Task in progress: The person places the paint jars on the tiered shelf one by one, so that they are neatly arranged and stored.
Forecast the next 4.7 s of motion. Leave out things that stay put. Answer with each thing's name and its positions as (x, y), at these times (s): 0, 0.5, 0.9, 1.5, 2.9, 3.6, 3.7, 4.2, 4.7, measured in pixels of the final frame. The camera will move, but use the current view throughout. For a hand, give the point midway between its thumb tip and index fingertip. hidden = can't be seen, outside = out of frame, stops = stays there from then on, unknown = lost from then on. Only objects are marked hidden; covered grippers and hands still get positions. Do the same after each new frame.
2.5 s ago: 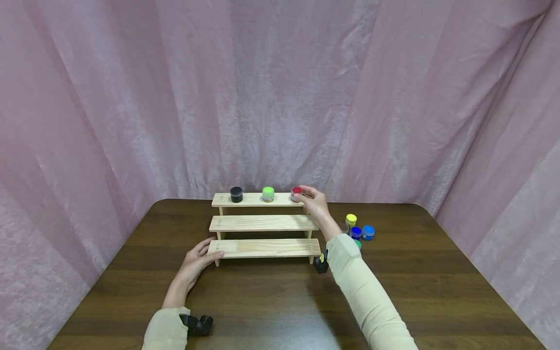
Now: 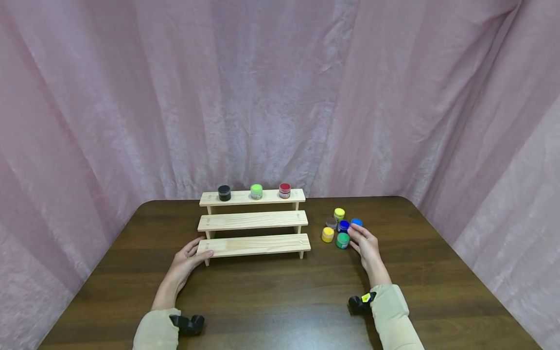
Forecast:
dark green paint jar: (343, 240) (343, 240) (343, 240) (343, 241) (343, 226) (323, 204) (319, 202) (312, 194) (298, 183)
right hand: (347, 226) (341, 232) (339, 235) (338, 234) (340, 218) (318, 198) (315, 197) (307, 189) (293, 178)

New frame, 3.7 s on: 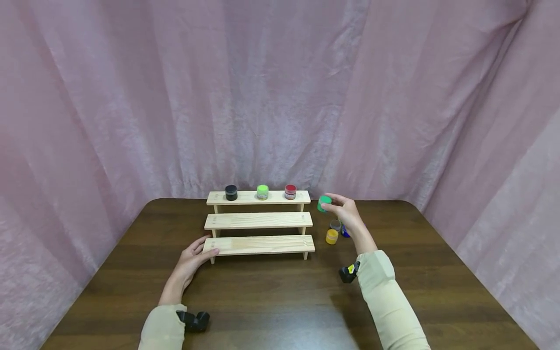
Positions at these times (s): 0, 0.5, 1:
dark green paint jar: (324, 203) (317, 195) (304, 184)
right hand: (320, 198) (312, 191) (299, 179)

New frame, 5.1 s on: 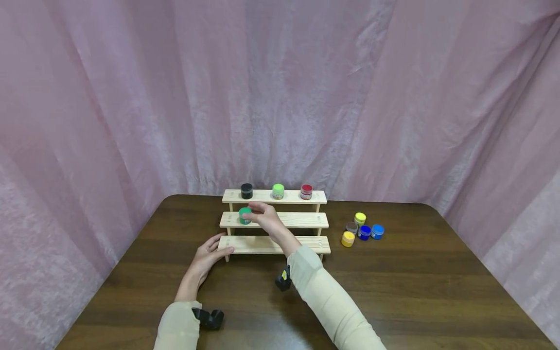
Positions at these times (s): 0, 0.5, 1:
right hand: (243, 208) (257, 203) (280, 206)

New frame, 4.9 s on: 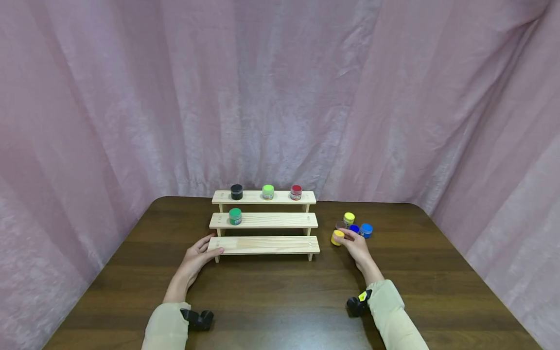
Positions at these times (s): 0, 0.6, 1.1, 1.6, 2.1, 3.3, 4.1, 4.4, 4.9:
orange-yellow paint jar: (337, 238) (339, 230) (340, 221) (340, 217) (334, 212) (310, 207) (288, 211) (280, 210) (270, 214)
right hand: (332, 232) (336, 223) (336, 214) (336, 210) (331, 206) (305, 202) (284, 207) (275, 206) (265, 209)

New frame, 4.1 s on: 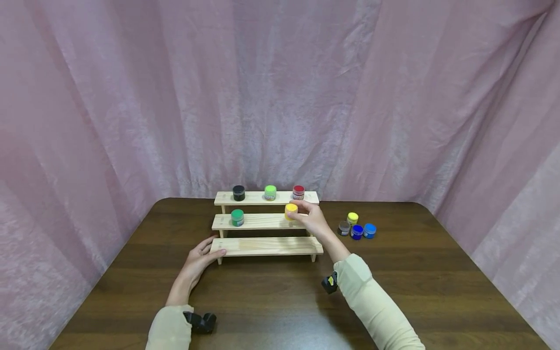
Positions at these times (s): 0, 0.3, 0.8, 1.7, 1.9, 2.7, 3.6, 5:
orange-yellow paint jar: (291, 212) (283, 211) (272, 215) stops
right hand: (286, 207) (277, 207) (267, 210) (266, 214) (266, 215) (267, 214) (278, 209) (329, 210)

